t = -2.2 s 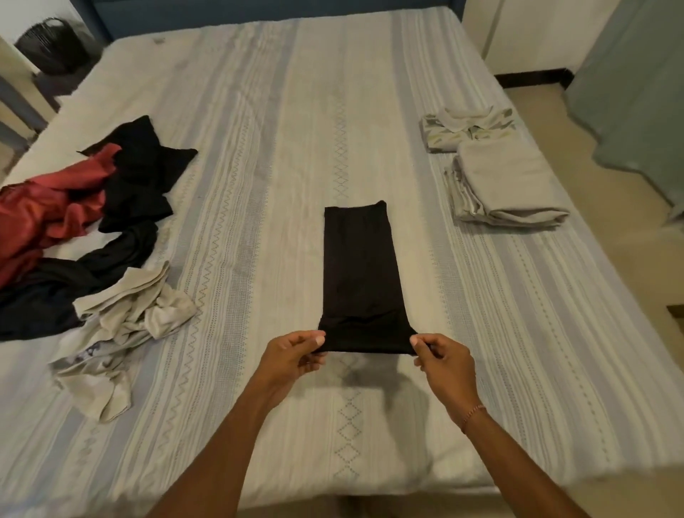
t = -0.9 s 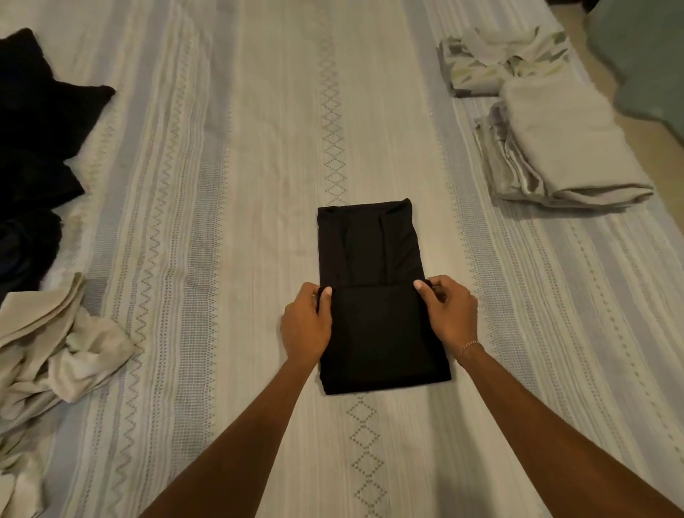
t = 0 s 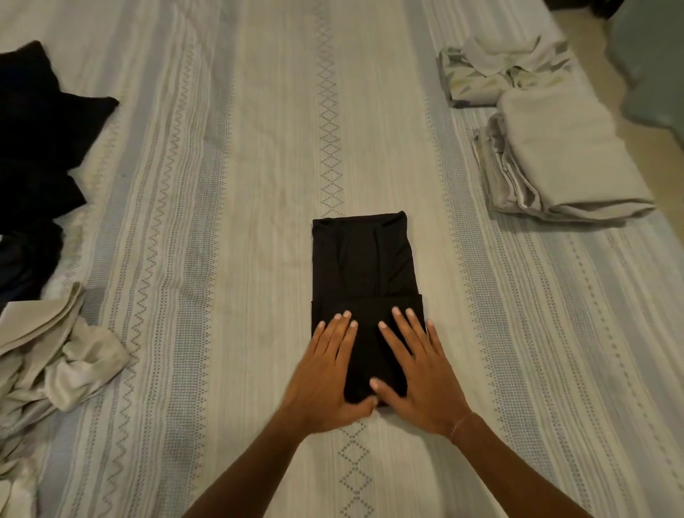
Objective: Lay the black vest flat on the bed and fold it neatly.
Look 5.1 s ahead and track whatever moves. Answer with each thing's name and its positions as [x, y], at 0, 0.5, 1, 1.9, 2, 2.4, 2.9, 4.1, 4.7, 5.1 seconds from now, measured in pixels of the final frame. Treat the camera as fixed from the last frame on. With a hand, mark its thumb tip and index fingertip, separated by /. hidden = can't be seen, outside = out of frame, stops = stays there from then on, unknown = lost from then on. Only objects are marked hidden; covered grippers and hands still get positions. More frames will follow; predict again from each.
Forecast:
black vest with white logo: [367, 308] [368, 305] [367, 253] [361, 254] [361, 254] [363, 253] [367, 247] [382, 306] [489, 307] [621, 247]
left hand: [377, 390]/[354, 324] [332, 389]/[331, 350] [317, 229]/[320, 253] [352, 245]/[340, 217] [346, 241]/[337, 218] [320, 235]/[310, 246] [334, 223]/[331, 234] [341, 266]/[350, 279] [438, 266]/[437, 275] [569, 200]/[560, 217]
right hand: [374, 375]/[385, 322] [422, 376]/[414, 349] [408, 212]/[412, 236] [365, 248]/[371, 219] [367, 248]/[371, 219] [327, 249]/[349, 225] [322, 245]/[334, 232] [427, 275]/[419, 288] [547, 279]/[534, 281] outside/[665, 220]

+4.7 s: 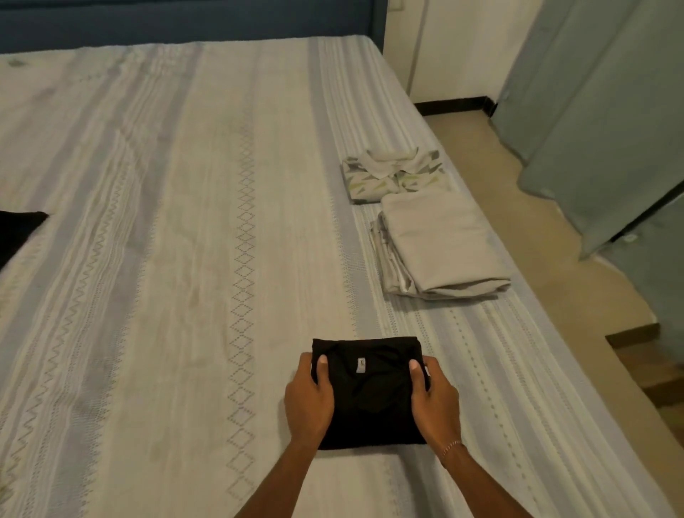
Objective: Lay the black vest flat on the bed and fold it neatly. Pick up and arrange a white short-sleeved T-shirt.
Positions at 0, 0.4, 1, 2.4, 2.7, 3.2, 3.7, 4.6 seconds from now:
black vest with white logo: [370, 393] [462, 330] [423, 171] [402, 170] stops
left hand: [321, 357]/[325, 365] [414, 293]/[415, 306] [389, 137]/[390, 146] [377, 167]/[365, 138] [361, 194]/[338, 135] [93, 406]/[60, 281] outside outside
right hand: [415, 361]/[408, 363] [507, 300]/[496, 302] [460, 146]/[456, 154] [406, 166]/[412, 137] [401, 200]/[401, 152] [195, 358]/[185, 253] outside outside

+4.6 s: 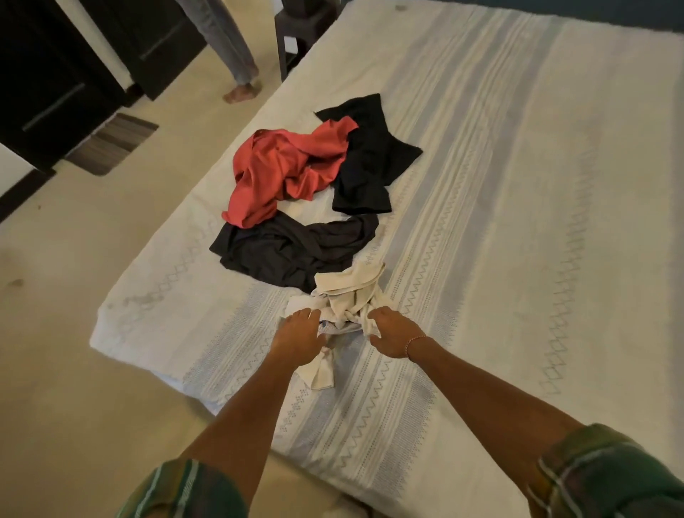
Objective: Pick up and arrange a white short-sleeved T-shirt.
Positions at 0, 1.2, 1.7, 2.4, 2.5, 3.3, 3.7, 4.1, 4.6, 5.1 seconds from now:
white short-sleeved T-shirt: [337, 310] [375, 274] [510, 255] [594, 217] [620, 214] [667, 224] outside outside outside outside
left hand: [326, 331]/[318, 311] [422, 204]/[396, 225] [670, 224]/[633, 180] outside outside outside unknown
right hand: [370, 336]/[371, 315] [412, 252]/[428, 225] outside outside outside outside unknown

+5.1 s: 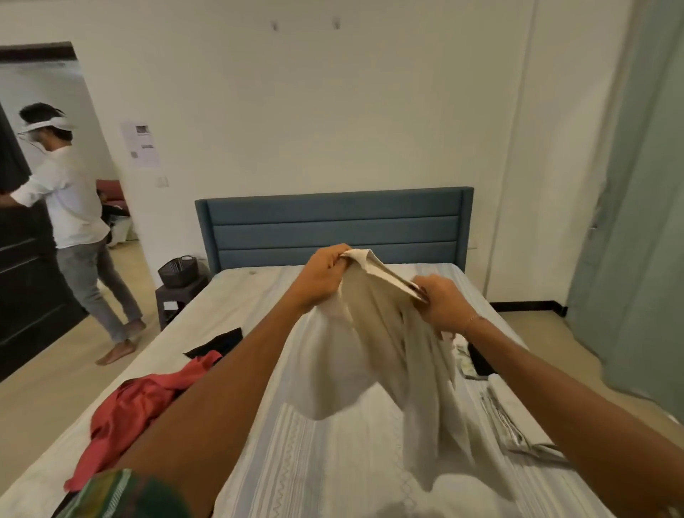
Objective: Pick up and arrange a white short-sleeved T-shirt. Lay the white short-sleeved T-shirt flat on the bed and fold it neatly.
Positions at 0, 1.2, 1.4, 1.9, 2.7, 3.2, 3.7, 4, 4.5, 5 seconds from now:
white short-sleeved T-shirt: [390, 358] [344, 438] [353, 452] outside [443, 474] [415, 450] [410, 449] [409, 449] [409, 459] [408, 449]
left hand: [346, 254]/[357, 267] [271, 280]/[267, 291] [279, 294]/[259, 305] [313, 314]/[276, 323] [352, 343]/[345, 356] [374, 381]/[357, 393] [367, 380]/[362, 386] [365, 386]/[360, 386] [355, 392]/[341, 394] [336, 399]/[332, 403]
right hand: [416, 299]/[414, 304] [439, 318]/[450, 335] [465, 304]/[458, 307] [586, 322]/[602, 328] [494, 348]/[521, 366] [449, 378]/[463, 388] [440, 386]/[450, 393] [438, 383]/[446, 387] [432, 396]/[434, 386] [349, 407]/[348, 398]

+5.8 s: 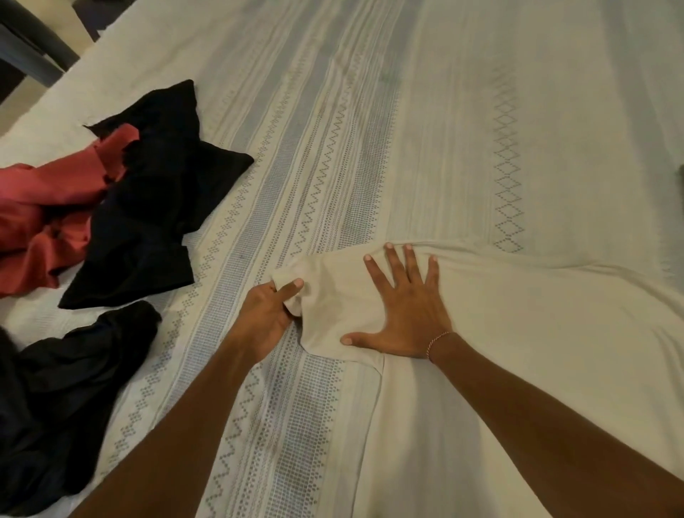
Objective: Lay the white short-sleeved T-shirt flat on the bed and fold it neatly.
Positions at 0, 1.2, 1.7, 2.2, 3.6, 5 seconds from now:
white short-sleeved T-shirt: [513, 406] [517, 439] [529, 422] [601, 426] [561, 497] outside
left hand: [303, 283]/[310, 279] [362, 302]/[346, 281] outside outside [629, 498]/[603, 424] outside
right hand: [344, 336]/[371, 256] [484, 367]/[503, 329] outside outside outside/[683, 464] outside

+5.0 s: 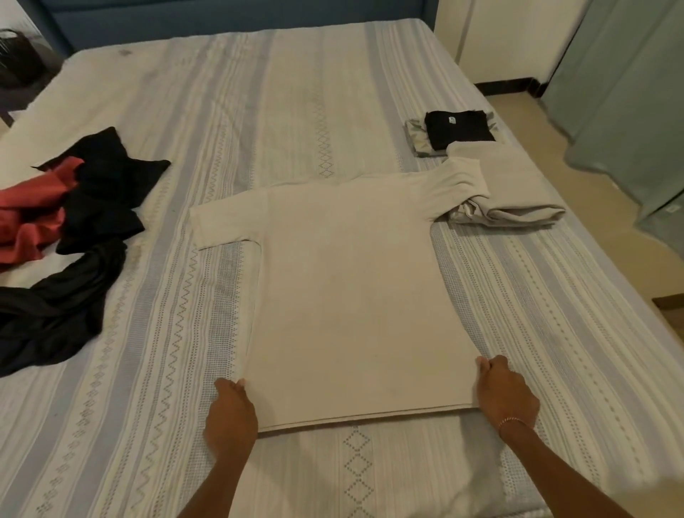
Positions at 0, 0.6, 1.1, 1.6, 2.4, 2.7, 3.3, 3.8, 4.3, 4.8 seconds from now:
white short-sleeved T-shirt: [351, 299] [353, 302] [355, 298] [364, 291] [335, 295] [327, 299] [327, 293] [320, 289] [331, 264] [332, 248]
left hand: [238, 383]/[234, 397] [270, 385]/[269, 370] [413, 287]/[426, 274] [434, 265]/[435, 262] [353, 259]/[360, 254] [338, 270]/[350, 253] [375, 285]/[376, 262] [370, 264]/[370, 248] [371, 244]/[365, 233] [347, 166]/[344, 170]
right hand: [486, 358]/[492, 375] [483, 376]/[488, 389] [447, 357]/[465, 360] [439, 362]/[466, 363] [395, 416]/[384, 368] [380, 458]/[375, 380] [355, 334]/[365, 310] [368, 316]/[384, 305] [412, 217]/[415, 222] [338, 193]/[330, 187]

